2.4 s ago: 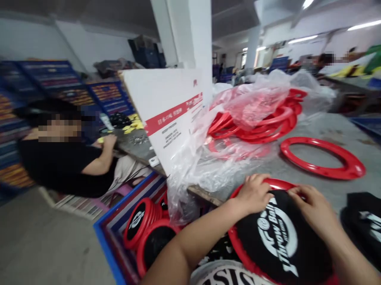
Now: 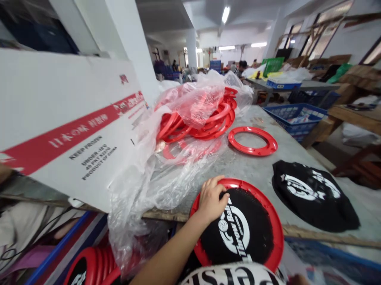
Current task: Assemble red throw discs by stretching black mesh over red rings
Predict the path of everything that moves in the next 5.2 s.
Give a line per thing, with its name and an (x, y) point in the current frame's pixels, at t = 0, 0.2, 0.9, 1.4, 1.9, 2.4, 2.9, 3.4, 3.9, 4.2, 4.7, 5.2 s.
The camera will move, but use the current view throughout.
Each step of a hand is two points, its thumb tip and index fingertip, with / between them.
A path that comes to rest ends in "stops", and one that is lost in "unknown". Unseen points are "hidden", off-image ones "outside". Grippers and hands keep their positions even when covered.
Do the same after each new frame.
red ring with black printed mesh: (236, 227) (235, 223) (234, 224) (234, 224) (233, 223) stops
left hand: (225, 194)/(226, 193) (225, 192)/(226, 193) (224, 186)/(225, 188) (223, 185)/(225, 188) (223, 185)/(225, 188) (222, 184)/(224, 187) (221, 184)/(223, 187) (222, 184)/(223, 187) (221, 184)/(223, 187) (222, 184)/(223, 187) (218, 191)/(218, 192) (215, 185)/(217, 187)

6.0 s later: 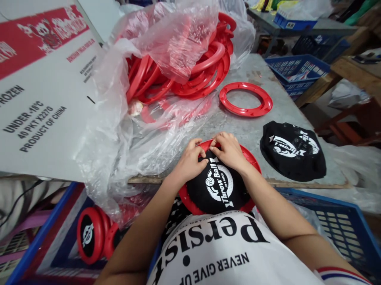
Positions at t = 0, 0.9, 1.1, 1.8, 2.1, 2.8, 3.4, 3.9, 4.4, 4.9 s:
left hand: (205, 160)/(205, 157) (196, 155)/(197, 157) stops
right hand: (211, 147)/(211, 147) (207, 152)/(204, 148) (204, 152)/(202, 153) (203, 150)/(204, 152) (202, 149)/(204, 152) (202, 149)/(204, 152) (202, 149)/(204, 151) (203, 150)/(205, 152) stops

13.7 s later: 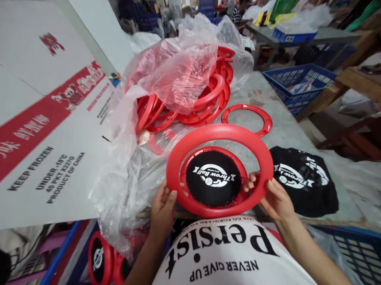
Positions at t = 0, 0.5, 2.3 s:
red plastic ring: (220, 169) (217, 179) (215, 183)
left hand: (176, 187)/(175, 177) (179, 198)/(175, 187) (184, 185)/(177, 178)
right hand: (265, 178)/(255, 176) (257, 187)/(254, 182) (243, 173)/(243, 169)

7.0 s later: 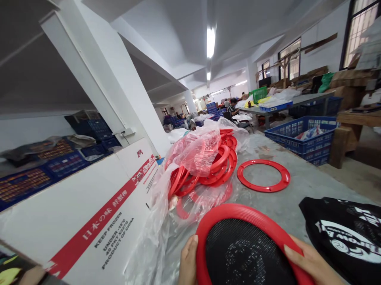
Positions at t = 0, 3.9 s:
red ring with black printed mesh: (250, 257) (190, 226)
left hand: (196, 234)/(203, 235) (149, 246)/(150, 257)
right hand: (279, 240)/(263, 232) (320, 221)/(324, 208)

